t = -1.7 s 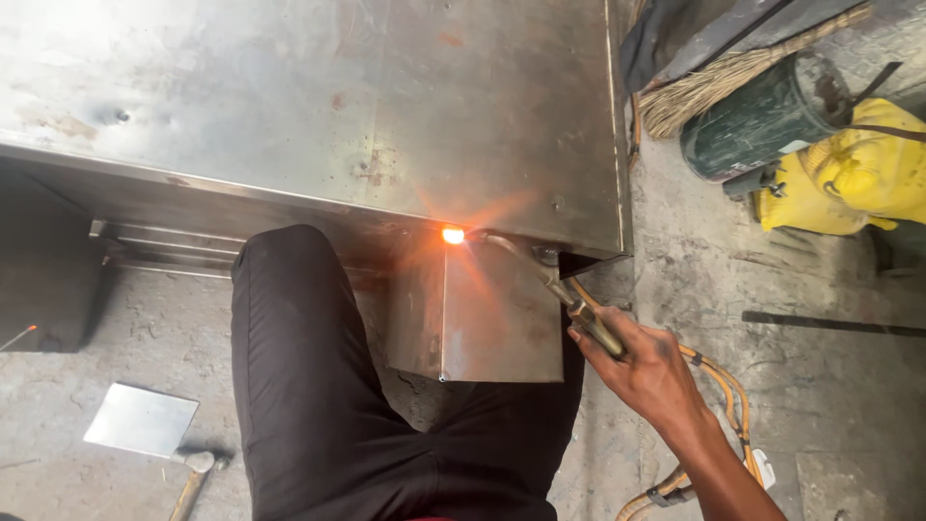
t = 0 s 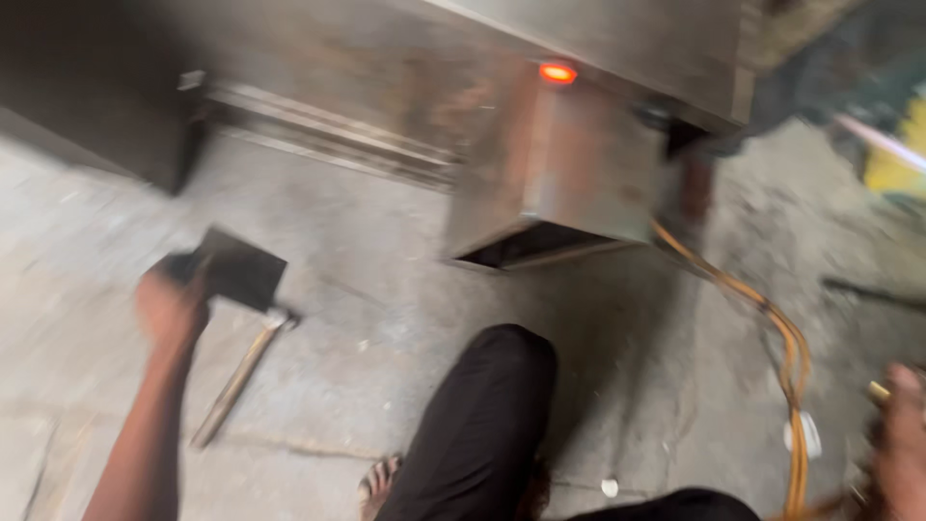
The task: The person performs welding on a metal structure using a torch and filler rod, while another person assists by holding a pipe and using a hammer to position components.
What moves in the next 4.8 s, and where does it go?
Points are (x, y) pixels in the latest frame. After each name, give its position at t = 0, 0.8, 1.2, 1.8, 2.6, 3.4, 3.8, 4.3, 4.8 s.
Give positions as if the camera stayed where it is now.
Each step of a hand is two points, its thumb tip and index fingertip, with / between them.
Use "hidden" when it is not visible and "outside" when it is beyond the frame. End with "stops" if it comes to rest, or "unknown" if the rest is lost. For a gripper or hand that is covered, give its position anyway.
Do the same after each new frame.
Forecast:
gas welding torch: hidden (869, 402) (904, 319) outside (924, 321) (912, 312) (906, 307) (917, 312) (884, 293)
small square metal plate: (239, 269) (454, 379) (583, 243) (585, 240) (547, 228) (571, 240) (580, 243) stops
left hand: (218, 264)/(202, 259) (499, 444)/(420, 332) (634, 274)/(538, 233) (632, 262)/(544, 240) (631, 267)/(545, 241) (629, 268)/(544, 239) (630, 275)/(561, 249) (629, 258)/(575, 257) (635, 265)/(555, 243)

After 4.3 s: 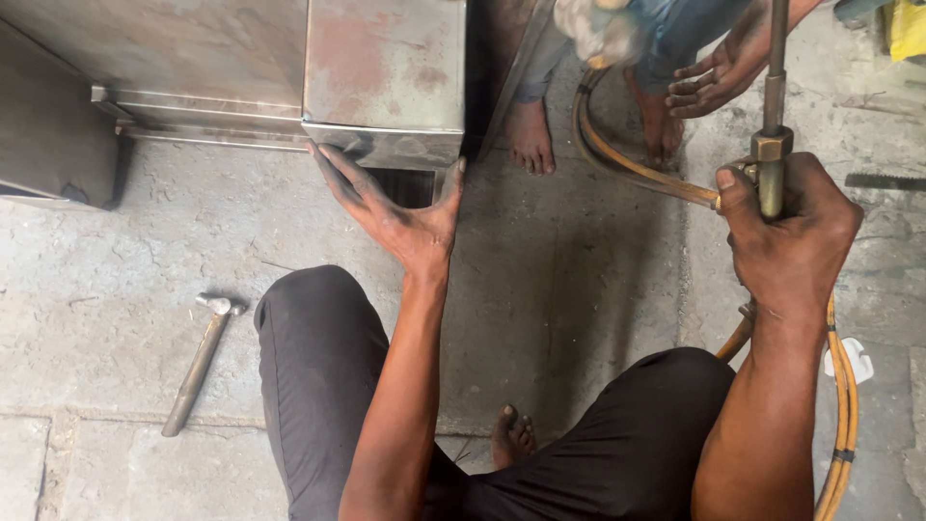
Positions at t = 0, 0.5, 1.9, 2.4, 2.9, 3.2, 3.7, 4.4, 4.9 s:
gas welding torch: (771, 139) (746, 131) hidden (662, 247) (603, 271) (573, 239) stops
thin filler rod: (279, 265) (279, 265) (279, 265) (279, 232) (278, 156) (277, 32) (327, 62) (335, 80) (342, 85)
small square metal plate: (383, 148) (381, 148) (351, 140) stops
left hand: (460, 161)/(341, 157) (458, 165)/(320, 147) (162, 241)/(157, 230) (266, 256)/(257, 264) (194, 86)/(206, 84) (277, 14)/(270, 3) (344, 70)/(331, 62) (358, 90)/(349, 69) (368, 93)/(358, 77)
right hand: (722, 170)/(748, 177) (704, 172)/(727, 181) unknown

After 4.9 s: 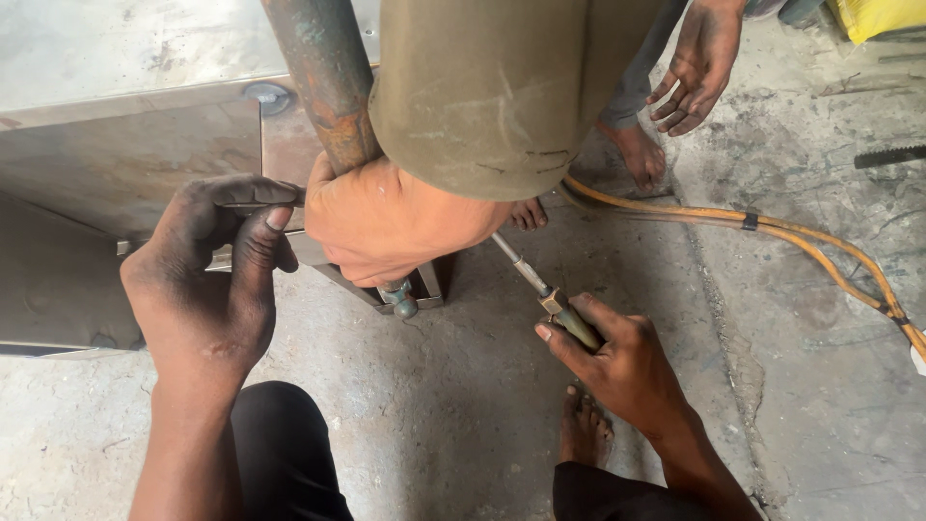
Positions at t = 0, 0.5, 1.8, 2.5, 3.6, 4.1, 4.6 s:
left hand: (286, 205)/(276, 193) (289, 207)/(279, 190) (281, 211)/(270, 192) (281, 212)/(271, 196) (275, 216)/(264, 201) (272, 219)/(262, 204) (274, 223)/(263, 207)
right hand: (545, 335)/(562, 332) (542, 331)/(558, 324) (542, 331)/(556, 315) (537, 333)/(547, 315) (535, 334)/(554, 333) stops

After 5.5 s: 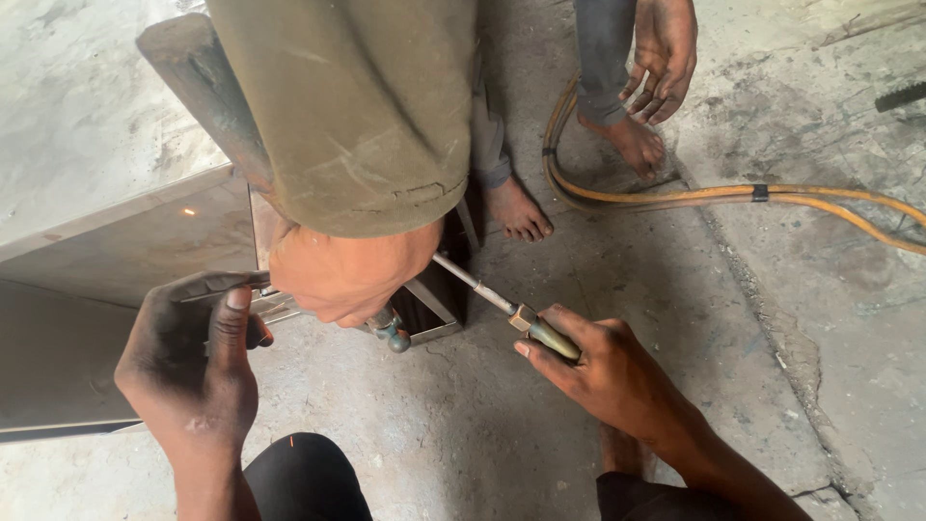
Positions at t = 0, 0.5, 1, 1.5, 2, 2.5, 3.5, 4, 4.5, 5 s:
left hand: (244, 289)/(231, 284) (252, 291)/(244, 284) (254, 296)/(243, 289) (253, 292)/(244, 291) (254, 292)/(240, 286) (252, 292)/(237, 290) (229, 290)/(211, 289) (216, 296)/(199, 292) stops

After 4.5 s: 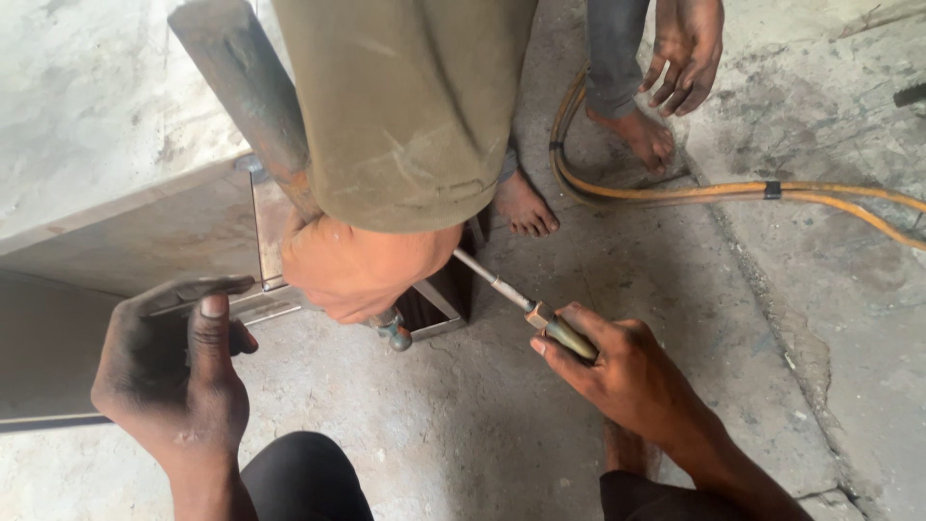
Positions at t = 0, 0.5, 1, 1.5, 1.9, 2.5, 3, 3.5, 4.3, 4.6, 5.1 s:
gas welding torch: (540, 314) (538, 316) (531, 301) (548, 228) (593, 250) (258, 283) (226, 307) (316, 282) (317, 285) (299, 292) (327, 284)
thin filler rod: (217, 300) (218, 295) (174, 326) (349, 350) (359, 331) (230, 331) (48, 331) (29, 336) (41, 335) (41, 335) (48, 331)
left hand: (218, 294)/(204, 294) (216, 294)/(204, 296) (153, 332)/(145, 332) (354, 348)/(362, 333) (363, 330)/(376, 322) outside (24, 317)/(26, 307) (10, 325)/(15, 315) (20, 320)/(29, 311) (20, 320)/(28, 311) (27, 319)/(39, 311)
right hand: (540, 354)/(556, 347) (540, 355)/(553, 348) (533, 339)/(546, 336) (531, 263)/(562, 267) (547, 260)/(563, 224) (304, 288)/(269, 305) (268, 320)/(221, 314) (356, 314)/(333, 295) (354, 361)/(335, 309) (330, 362)/(314, 316) (364, 361)/(342, 307)

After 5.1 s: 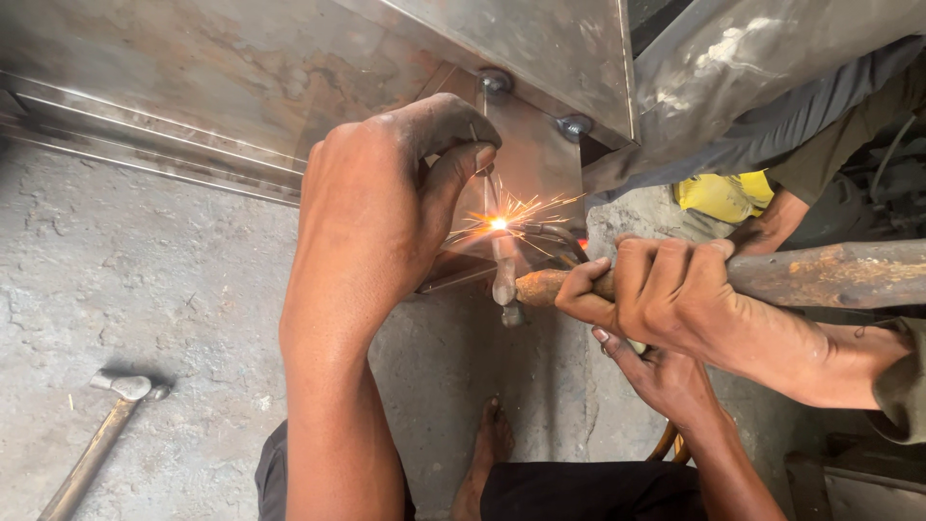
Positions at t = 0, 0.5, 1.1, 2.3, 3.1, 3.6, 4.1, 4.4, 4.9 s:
gas welding torch: (579, 253) (579, 253) (576, 251) (610, 321) stops
thin filler rod: (485, 171) (484, 174) (483, 175) (483, 175) (479, 177) (477, 175) (472, 175) stops
left hand: (484, 144)/(477, 137) (484, 146)/(480, 138) (483, 148)/(478, 140) (480, 146)/(477, 141) (477, 147)/(473, 142) (475, 144)/(472, 140) (470, 148)/(465, 141) (466, 146)/(464, 139) (461, 147)/(456, 140)
right hand: (598, 334)/(596, 282) (597, 335)/(596, 280) (595, 337)/(597, 274) (598, 339)/(602, 305) (595, 338)/(592, 294) (594, 338)/(582, 278) (593, 338)/(581, 277) (594, 340)/(585, 285) (593, 338)/(592, 293)

